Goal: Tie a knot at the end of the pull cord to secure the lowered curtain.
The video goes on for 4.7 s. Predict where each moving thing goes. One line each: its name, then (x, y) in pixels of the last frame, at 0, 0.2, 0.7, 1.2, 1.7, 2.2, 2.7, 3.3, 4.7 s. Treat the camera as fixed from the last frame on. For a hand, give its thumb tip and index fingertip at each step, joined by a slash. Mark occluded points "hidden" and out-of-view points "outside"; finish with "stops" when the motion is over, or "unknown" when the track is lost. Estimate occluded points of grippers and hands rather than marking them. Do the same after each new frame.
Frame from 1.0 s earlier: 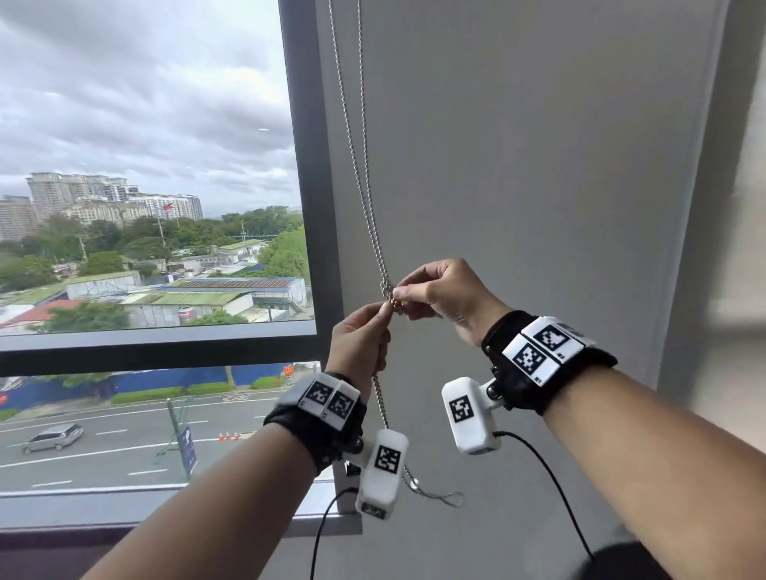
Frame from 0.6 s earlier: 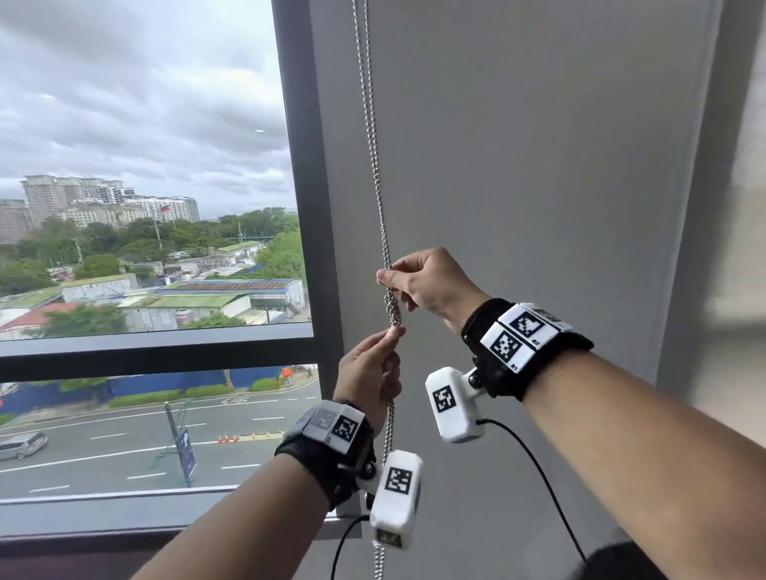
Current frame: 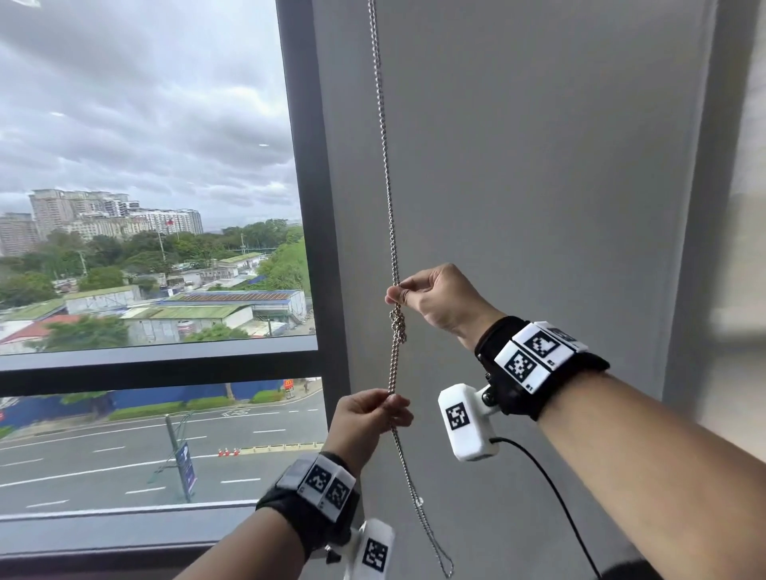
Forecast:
silver beaded pull cord: (397, 323) (399, 323) (423, 318) (396, 302) (399, 297) (386, 292) (388, 301) (392, 302) (390, 315)
left hand: (398, 398)/(407, 404) (404, 403)/(408, 411) (386, 336)/(402, 342) (412, 224)/(423, 234) (415, 232)/(424, 239) (392, 262)/(421, 244) (393, 271)/(414, 242) (397, 272)/(406, 235) (367, 296)/(356, 295)
right hand: (385, 290)/(386, 297) (388, 290)/(388, 294) (407, 286)/(410, 288) (411, 295)/(399, 300) (406, 256)/(404, 272) (410, 258)/(410, 265) (393, 257)/(384, 254) (396, 265)/(387, 267) (387, 281)/(386, 295)

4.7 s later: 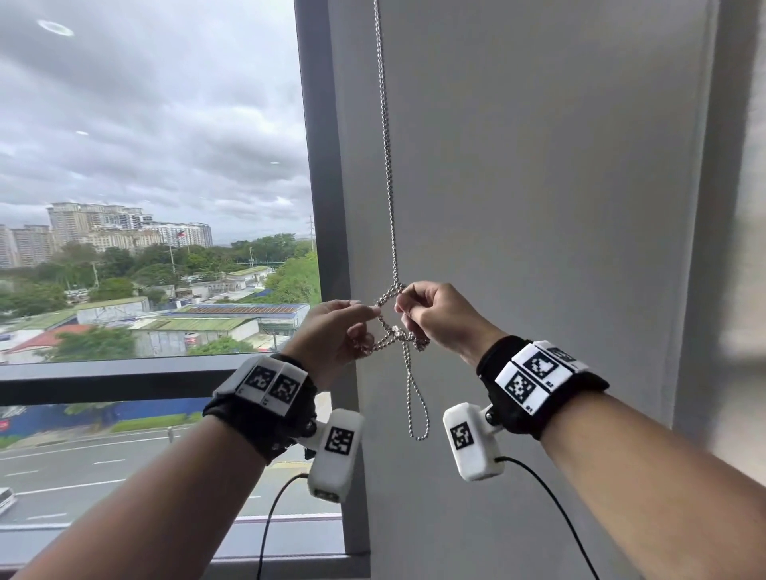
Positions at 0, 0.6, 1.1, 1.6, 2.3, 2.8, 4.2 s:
silver beaded pull cord: (401, 332) (405, 314) (400, 321) (406, 320) (406, 324) (399, 339) (413, 337)
left hand: (379, 314)/(369, 313) (373, 334)/(373, 347) (397, 310)/(388, 326) (394, 325)/(401, 337) (401, 326)/(404, 342) (395, 349)/(410, 361) (417, 375)/(418, 379)
right hand: (398, 300)/(398, 313) (410, 302)/(407, 312) (397, 311)/(392, 314) (403, 329)/(401, 326) (404, 338)/(411, 333) (411, 343)/(413, 331) (402, 403)/(404, 414)

